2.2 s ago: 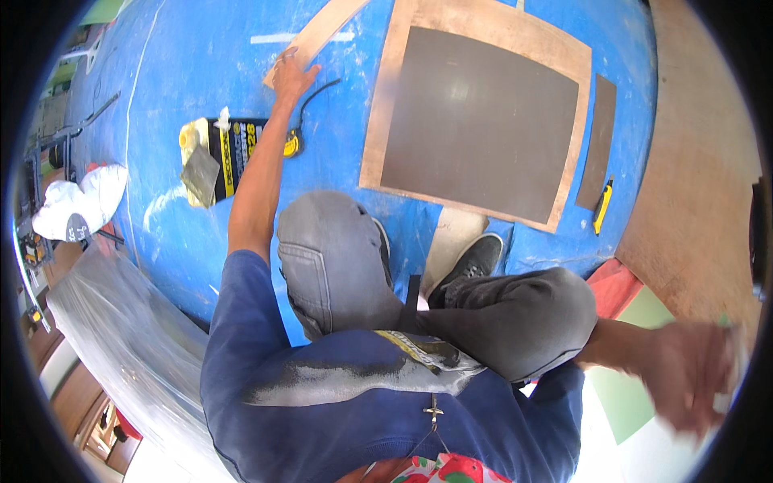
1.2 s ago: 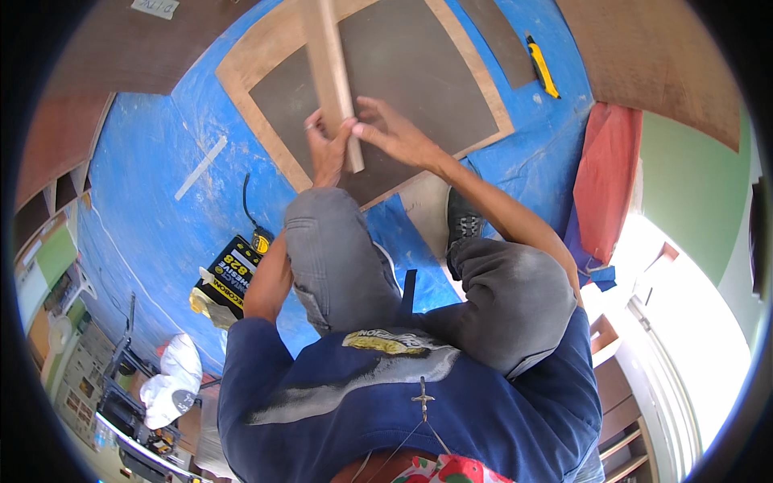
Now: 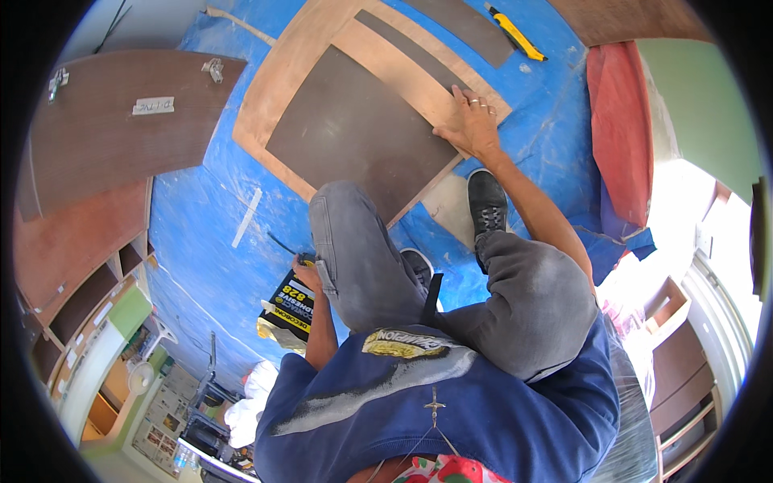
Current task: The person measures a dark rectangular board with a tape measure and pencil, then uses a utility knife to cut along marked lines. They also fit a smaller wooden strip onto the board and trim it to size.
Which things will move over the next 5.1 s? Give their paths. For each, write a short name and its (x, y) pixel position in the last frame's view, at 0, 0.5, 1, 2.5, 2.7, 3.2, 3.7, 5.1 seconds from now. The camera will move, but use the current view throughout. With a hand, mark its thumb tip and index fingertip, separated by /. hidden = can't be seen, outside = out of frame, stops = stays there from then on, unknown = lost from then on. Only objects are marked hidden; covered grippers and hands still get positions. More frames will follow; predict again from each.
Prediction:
light wooden strip: (405, 75) (412, 88) (409, 92) stops
yellow and black tape measure: (306, 260) (262, 152) (263, 76) (261, 85) stops
left hand: (316, 257)/(296, 254) (277, 154)/(247, 142) (274, 82)/(253, 67) (338, 47)/(328, 40) stops
right hand: (440, 130)/(456, 88) (466, 174)/(480, 149) (474, 159)/(489, 143) (471, 153)/(486, 137) stops

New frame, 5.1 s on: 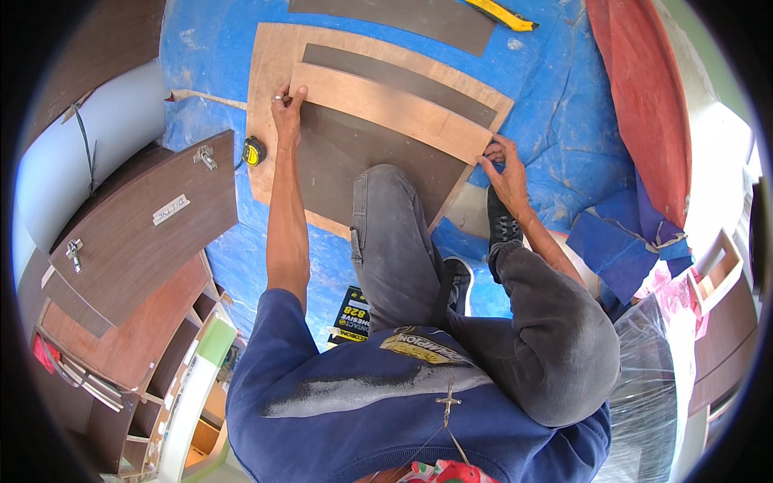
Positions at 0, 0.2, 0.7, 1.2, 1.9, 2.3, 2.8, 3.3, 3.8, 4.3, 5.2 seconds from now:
light wooden strip: (394, 109) (393, 109) (394, 110) (393, 109) (409, 117) (399, 86) (387, 114) (400, 109) stops
left hand: (305, 88)/(294, 80) (304, 88)/(294, 80) (304, 87)/(293, 81) (301, 89)/(291, 82) (314, 87)/(291, 74) (362, 104)/(351, 72) (309, 103)/(325, 88) (308, 97)/(293, 104) (307, 79)/(289, 75) stops
right hand: (481, 159)/(492, 135) (480, 159)/(492, 135) (480, 160)/(493, 136) (476, 170)/(485, 129) (515, 145)/(512, 151) (539, 110)/(525, 62) (485, 152)/(488, 136) (487, 150)/(494, 140) (484, 157)/(491, 139) (483, 159)/(489, 142) (484, 163)/(489, 146)

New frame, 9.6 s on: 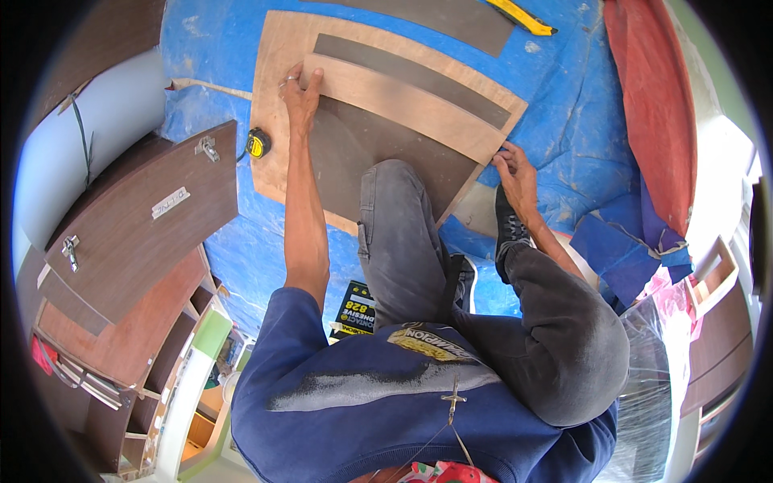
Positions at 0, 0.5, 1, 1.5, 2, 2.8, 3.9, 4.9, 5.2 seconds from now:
light wooden strip: (407, 101) (404, 105) (403, 105) (403, 105) (399, 97) (374, 91) (355, 90) stops
yellow utility knife: (521, 16) (521, 16) (521, 16) (521, 16) (521, 16) (451, 27) (362, 71) (357, 70) (354, 68)
left hand: (320, 71)/(303, 64) (292, 56)/(283, 54) (294, 53)/(290, 43) (302, 63)/(295, 47) stops
right hand: (498, 158)/(500, 144) (497, 149)/(505, 149) (503, 153)/(510, 154) (515, 165)/(526, 162) (522, 140)/(531, 134) (461, 39)/(461, 26) (374, 75)/(371, 65) (370, 78)/(363, 62) (365, 78)/(362, 62)

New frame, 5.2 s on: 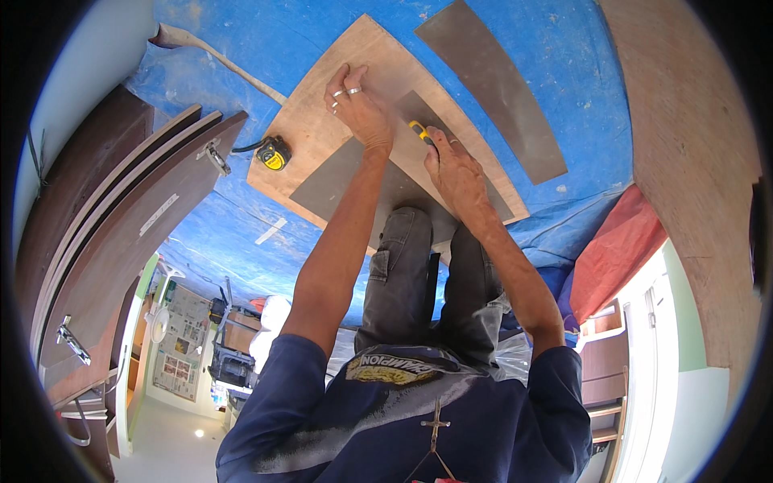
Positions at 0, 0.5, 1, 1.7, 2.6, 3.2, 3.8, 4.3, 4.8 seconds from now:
yellow utility knife: (423, 134) (430, 143) (441, 155) (460, 177) (477, 191) (424, 139) (419, 137) stops
right hand: (431, 154)/(432, 130) (437, 161)/(439, 138) (448, 175)/(448, 150) (467, 193)/(469, 172) (484, 206)/(485, 185) (429, 154)/(429, 125) stops

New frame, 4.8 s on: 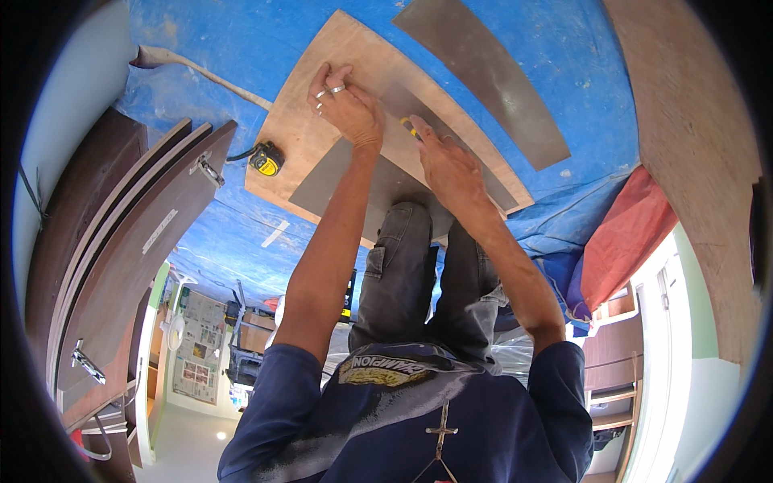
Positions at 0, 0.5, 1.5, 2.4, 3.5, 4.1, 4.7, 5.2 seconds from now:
light wooden strip: (409, 153) (409, 153) (414, 153) (415, 153) (421, 157) stops
yellow utility knife: (411, 128) (420, 137) (436, 153) (456, 171) (479, 193) (489, 204) (496, 211) (510, 225)
right hand: (419, 147)/(415, 116) (428, 156)/(425, 125) (444, 174)/(443, 143) (464, 191)/(463, 161) (486, 212)/(487, 186) (495, 224)/(498, 198) (499, 228)/(503, 205) (511, 240)/(515, 219)

